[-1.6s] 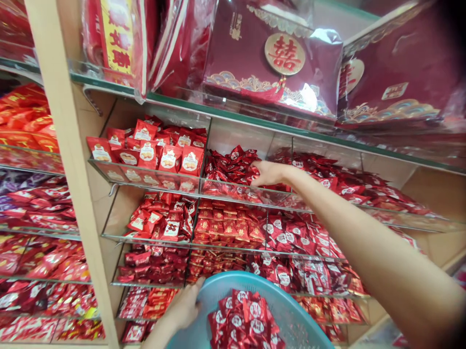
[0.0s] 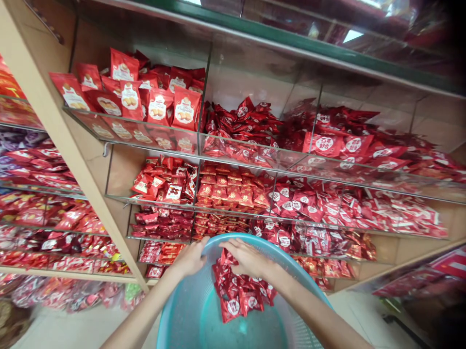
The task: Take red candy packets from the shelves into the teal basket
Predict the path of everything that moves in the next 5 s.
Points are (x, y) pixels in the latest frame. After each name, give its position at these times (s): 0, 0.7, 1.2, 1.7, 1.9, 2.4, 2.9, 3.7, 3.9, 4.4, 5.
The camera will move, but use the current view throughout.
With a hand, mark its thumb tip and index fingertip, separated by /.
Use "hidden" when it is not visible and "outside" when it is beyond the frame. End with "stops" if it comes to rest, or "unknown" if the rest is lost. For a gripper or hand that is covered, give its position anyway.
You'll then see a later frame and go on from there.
teal plastic basket: (246, 301) (248, 300) (246, 301) (247, 304) (247, 304) (250, 305) (250, 306) (255, 307) stops
handful of red candy packets: (234, 262) (231, 255) (243, 255) (244, 262) (240, 264) hidden hidden hidden hidden hidden hidden
red candy packet with white logo: hidden hidden (238, 336) (238, 339) (238, 338) (238, 339) (238, 339) hidden hidden (229, 338) (216, 309)
red candy packet with white logo: hidden hidden hidden (215, 307) (215, 308) (216, 307) (216, 307) (210, 312) (209, 315) (210, 305) (211, 294)
right hand: (234, 267)/(218, 247) (225, 259)/(221, 237) (244, 256)/(237, 239) (243, 258)/(237, 242) (235, 268)/(231, 252) (233, 282)/(233, 268) (225, 291)/(228, 268) (231, 340)/(216, 317) (222, 323)/(208, 302) (235, 348)/(220, 319) (212, 310)/(215, 279)

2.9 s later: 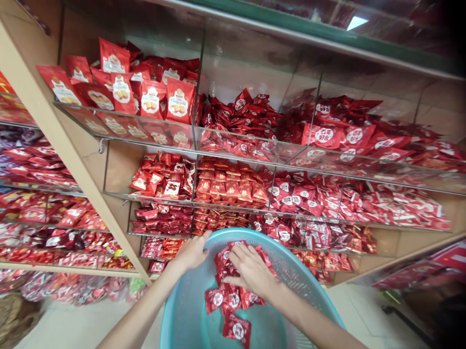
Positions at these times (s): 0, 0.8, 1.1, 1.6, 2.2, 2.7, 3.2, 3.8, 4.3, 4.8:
teal plastic basket: (250, 298) (254, 299) (252, 297) (254, 299) (254, 299) (254, 301) (253, 302) (253, 302) (253, 297) (248, 264)
red candy packet with white logo: (237, 330) hidden hidden (229, 329) (216, 301) (218, 303) hidden hidden hidden hidden
red candy packet with white logo: (216, 300) (210, 304) (209, 307) (210, 298) (211, 287) (213, 286) hidden hidden hidden hidden
right hand: (224, 284)/(228, 262) (230, 330)/(216, 309) (222, 314)/(208, 295) (235, 338)/(220, 311) (213, 302)/(215, 272) (210, 284)/(219, 266) (249, 297)/(240, 288) (238, 312)/(234, 292) (214, 279)/(217, 265) (236, 199)/(232, 192)

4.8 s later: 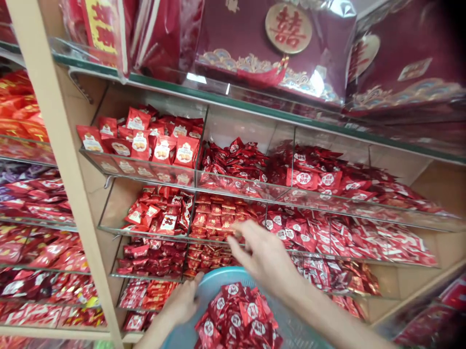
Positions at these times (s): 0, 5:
right hand: (234, 238)/(230, 230) (258, 184)/(249, 174)

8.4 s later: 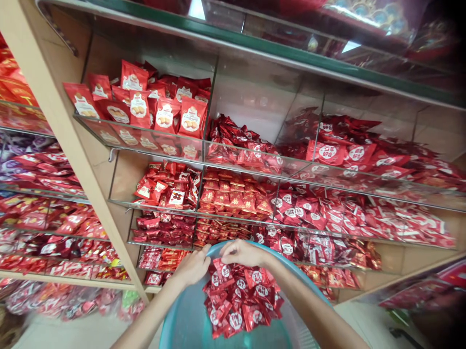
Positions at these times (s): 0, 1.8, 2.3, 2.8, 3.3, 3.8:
teal plastic basket: (244, 305) (253, 278) (255, 268) stops
handful of red candy packets: hidden hidden (264, 153) (273, 142) (276, 140) (266, 146)
right hand: (224, 260)/(226, 265) (244, 212)/(234, 201) (244, 150)/(256, 141) (262, 154)/(265, 138) (262, 152)/(263, 134) (255, 166)/(253, 141)

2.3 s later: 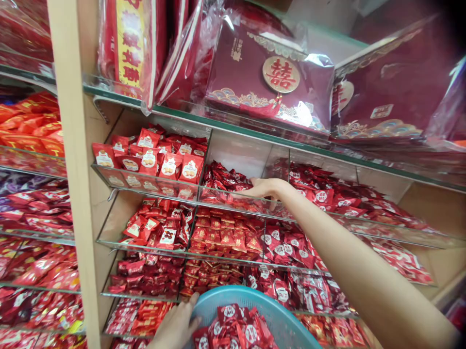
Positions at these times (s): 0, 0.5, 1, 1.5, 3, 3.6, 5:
handful of red candy packets: (251, 195) (258, 187) (260, 185) (252, 189) (258, 178) (245, 186) (253, 189)
right hand: (234, 193)/(244, 184) (249, 196)/(251, 182) (249, 195)/(250, 178) (244, 206)/(242, 183) (251, 185)/(252, 177) (236, 192)/(245, 185) (252, 209)/(249, 189)

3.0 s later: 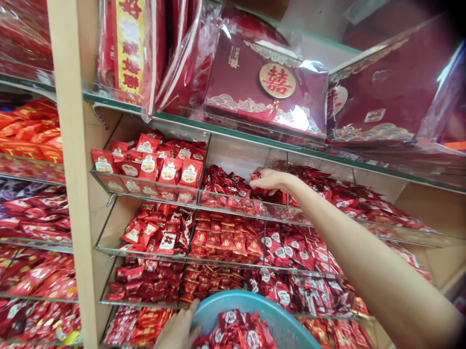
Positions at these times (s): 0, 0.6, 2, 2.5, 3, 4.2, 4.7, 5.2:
teal plastic basket: (250, 324) (251, 326) (251, 328) (253, 331) outside outside outside hidden
handful of red candy packets: (257, 181) (244, 190) (253, 192) (253, 194) (271, 171) (237, 328) (248, 312) (244, 304)
right hand: (251, 188)/(251, 180) (235, 195)/(245, 188) (252, 212)/(248, 192) (254, 214)/(248, 196) (260, 180)/(264, 168) outside/(231, 313) (258, 327)/(244, 307) (243, 320)/(241, 302)

